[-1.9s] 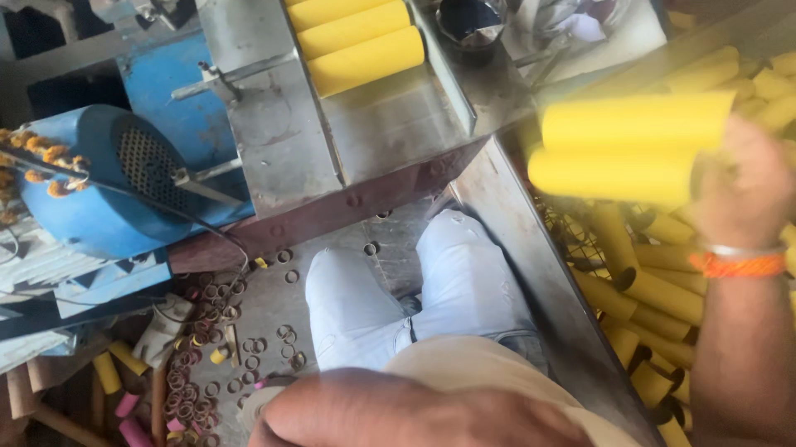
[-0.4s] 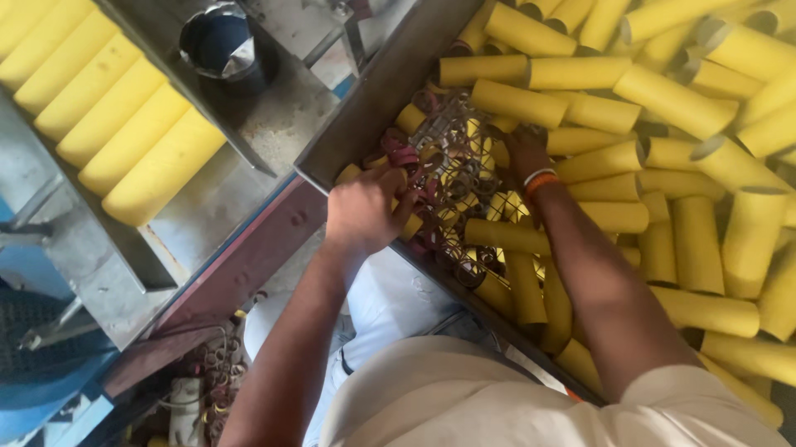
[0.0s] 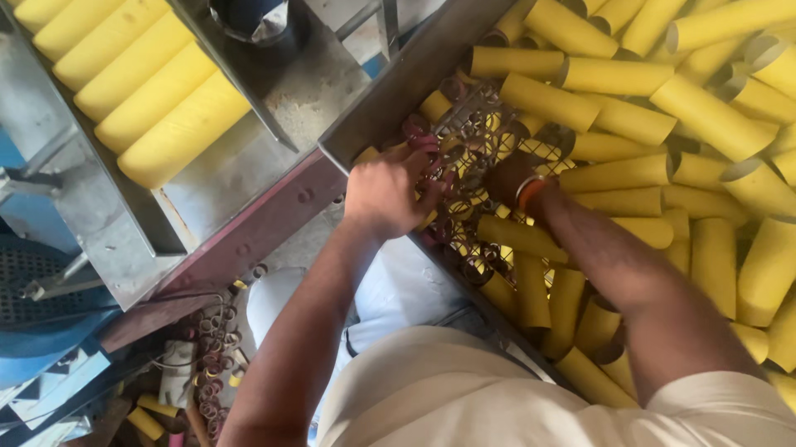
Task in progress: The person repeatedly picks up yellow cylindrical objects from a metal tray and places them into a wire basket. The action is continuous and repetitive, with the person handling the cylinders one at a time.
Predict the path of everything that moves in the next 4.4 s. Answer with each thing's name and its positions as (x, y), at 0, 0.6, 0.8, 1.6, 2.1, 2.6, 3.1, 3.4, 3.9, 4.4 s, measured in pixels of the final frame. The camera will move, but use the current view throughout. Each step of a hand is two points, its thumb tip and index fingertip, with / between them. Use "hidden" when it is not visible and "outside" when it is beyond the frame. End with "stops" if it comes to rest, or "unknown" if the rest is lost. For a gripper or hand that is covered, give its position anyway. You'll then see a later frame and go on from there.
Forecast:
pair of yellow tubes: hidden (513, 221) (472, 94) (228, 143) (166, 123) stops
pair of yellow tubes: hidden hidden hidden hidden hidden hidden hidden hidden (402, 94) (216, 169)
left hand: (438, 187)/(423, 168) (399, 195)/(393, 191) (278, 217)/(261, 196) (251, 197)/(190, 130) (451, 186)/(438, 130) (443, 185)/(426, 146) (440, 174)/(428, 154) (443, 175)/(426, 145) (260, 171)/(252, 156) (250, 208)/(178, 140)
right hand: (497, 196)/(490, 181) (522, 180)/(510, 170) (560, 54)/(548, 28) (452, 58)/(462, 37) (571, 131)/(603, 114) (548, 80)/(550, 65) (467, 92)/(468, 91) (497, 94)/(494, 89) (482, 42)/outside (249, 126)/(242, 108)

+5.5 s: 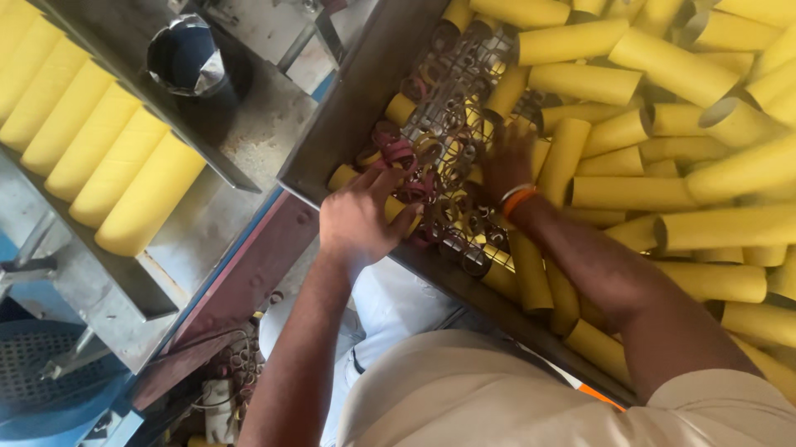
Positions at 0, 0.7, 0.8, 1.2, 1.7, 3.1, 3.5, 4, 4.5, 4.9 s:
yellow tube: hidden hidden hidden (488, 233) (496, 220) (240, 212) (204, 205) (97, 165) stops
left hand: (418, 209)/(402, 172) (419, 198)/(405, 174) (419, 199)/(406, 178) (427, 202)/(410, 191) (430, 219)/(417, 161) (278, 243)/(222, 172) (239, 208)/(193, 165) (380, 194)/(364, 165) (350, 159)/(345, 146) (347, 158)/(343, 149)
right hand: (472, 186)/(488, 146) (510, 213)/(528, 193) (520, 213)/(531, 199) (516, 262)/(518, 239) (508, 230)/(504, 198) (268, 277)/(250, 220) (388, 230)/(380, 209) (477, 170)/(480, 148) (432, 178)/(403, 157) (377, 195)/(368, 190)

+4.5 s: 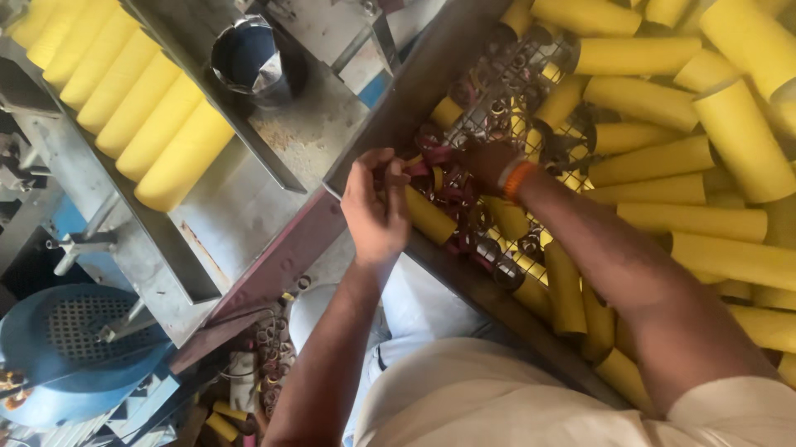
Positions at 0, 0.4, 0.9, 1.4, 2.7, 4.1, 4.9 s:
pair of yellow tubes: hidden (459, 229) (492, 239) (206, 201) (140, 189) stops
pair of yellow tubes: hidden hidden hidden hidden hidden (494, 172) (509, 153)
left hand: (394, 172)/(390, 159) (391, 172)/(388, 161) (402, 187)/(389, 160) (264, 240)/(165, 163) (459, 230)/(447, 185) (428, 214)/(410, 166) (458, 215)/(448, 183)
right hand: (471, 185)/(442, 162) (413, 197)/(404, 191) (489, 192)/(473, 173) (212, 150)/(197, 141) (598, 170)/(593, 157) (573, 187)/(591, 167) (568, 115)/(568, 84)

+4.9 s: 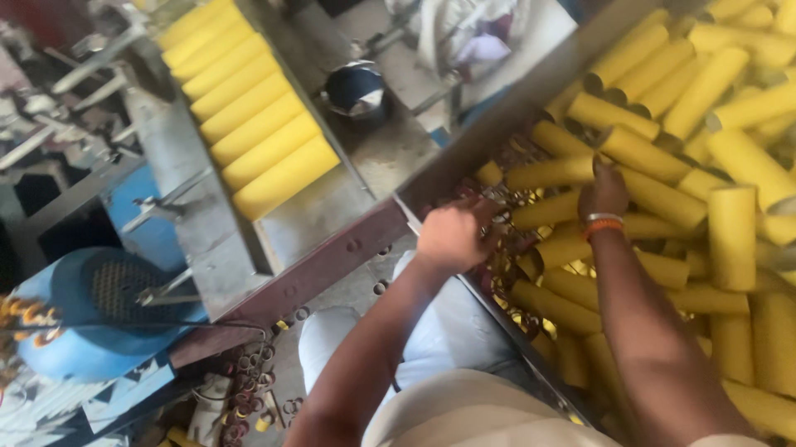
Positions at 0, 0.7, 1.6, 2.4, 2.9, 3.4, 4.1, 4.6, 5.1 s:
pair of yellow tubes: (550, 190) (271, 210) (256, 169) stops
yellow tube: hidden hidden (556, 239) (548, 175) (376, 133) (285, 198) (241, 159) stops
yellow tube: hidden hidden hidden (563, 211) (370, 226) (328, 320) hidden hidden hidden
left hand: (501, 230)/(496, 204) (369, 209)/(292, 135) (480, 236)/(474, 194) (459, 238)/(459, 231) (356, 242)/(285, 180) (325, 204)/(299, 163) (490, 223)/(480, 191) (480, 218)/(472, 198) (471, 221)/(462, 208)
right hand: (587, 184)/(591, 159) (368, 134)/(359, 118) (590, 236)/(611, 214) (607, 171)/(612, 159) (439, 91)/(430, 66) (326, 179)/(311, 161) (581, 180)/(597, 169) (570, 129)/(571, 102) (679, 151)/(684, 148)

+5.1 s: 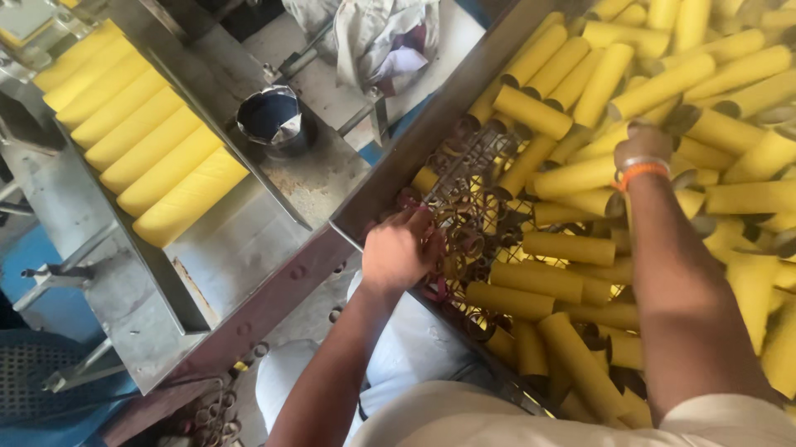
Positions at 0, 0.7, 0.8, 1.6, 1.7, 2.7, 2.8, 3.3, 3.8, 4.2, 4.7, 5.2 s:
pair of yellow tubes: (582, 181) (246, 231) (225, 241) (178, 221) (178, 221) (178, 221) (178, 221) (178, 221) (178, 221) (178, 221) (178, 221) hidden
yellow tube: hidden hidden hidden (538, 207) (538, 207) (544, 200) (539, 197) (260, 232) (200, 210) stops
yellow tube: hidden hidden hidden hidden hidden hidden hidden (367, 381) (318, 276) (265, 236) (207, 225) (207, 225)
pair of yellow tubes: hidden hidden hidden hidden hidden hidden hidden hidden hidden hidden (505, 271) (509, 244)
left hand: (437, 236)/(426, 223) (292, 263)/(242, 217) (277, 266)/(220, 220) (428, 262)/(417, 231) (445, 289)/(441, 268) (460, 276)/(447, 253) (463, 278)/(453, 238) (278, 255)/(238, 212) (348, 292)/(309, 235) (286, 244)/(252, 215) (458, 265)/(451, 234) (467, 282)/(452, 228)
right hand: (619, 140)/(623, 136) (281, 190)/(269, 170) (254, 206)/(241, 191) (531, 266)/(539, 251) (537, 253)/(553, 231) (561, 225)/(584, 200) (558, 222)/(580, 187) (482, 290)/(472, 200) (345, 212)/(347, 187) (496, 207)/(496, 198) (535, 257)/(551, 245) (536, 222)/(532, 209)

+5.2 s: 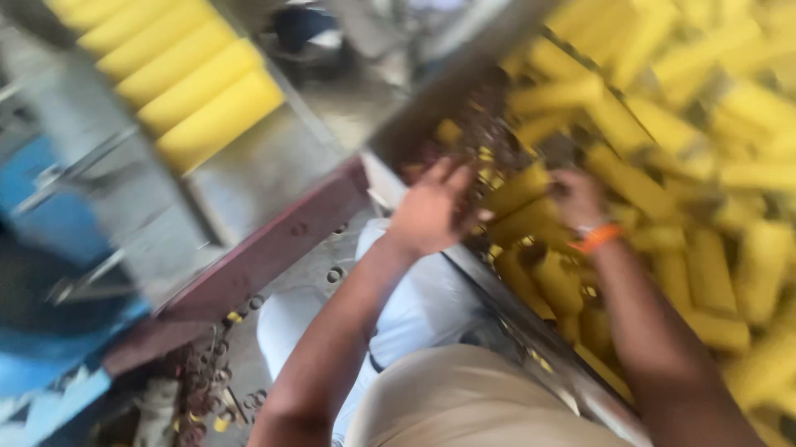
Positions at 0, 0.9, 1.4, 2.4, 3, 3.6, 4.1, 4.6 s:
pair of yellow tubes: (520, 205) (271, 155) (214, 123) stops
pair of yellow tubes: hidden hidden (550, 207) (513, 178) (249, 178) (236, 155) stops
left hand: (490, 213)/(481, 157) (288, 207)/(242, 143) (498, 207)/(489, 154) (492, 200)/(460, 135) (300, 206)/(233, 129) (409, 187)/(376, 131) (469, 193)/(455, 160) (479, 196)/(463, 170)
right hand: (549, 185)/(546, 172) (400, 117)/(398, 100) (593, 218)/(595, 199) (579, 137)/(574, 126) (291, 124)/(274, 106) (578, 214)/(575, 205) (471, 194)/(484, 176) (560, 255)/(555, 251)

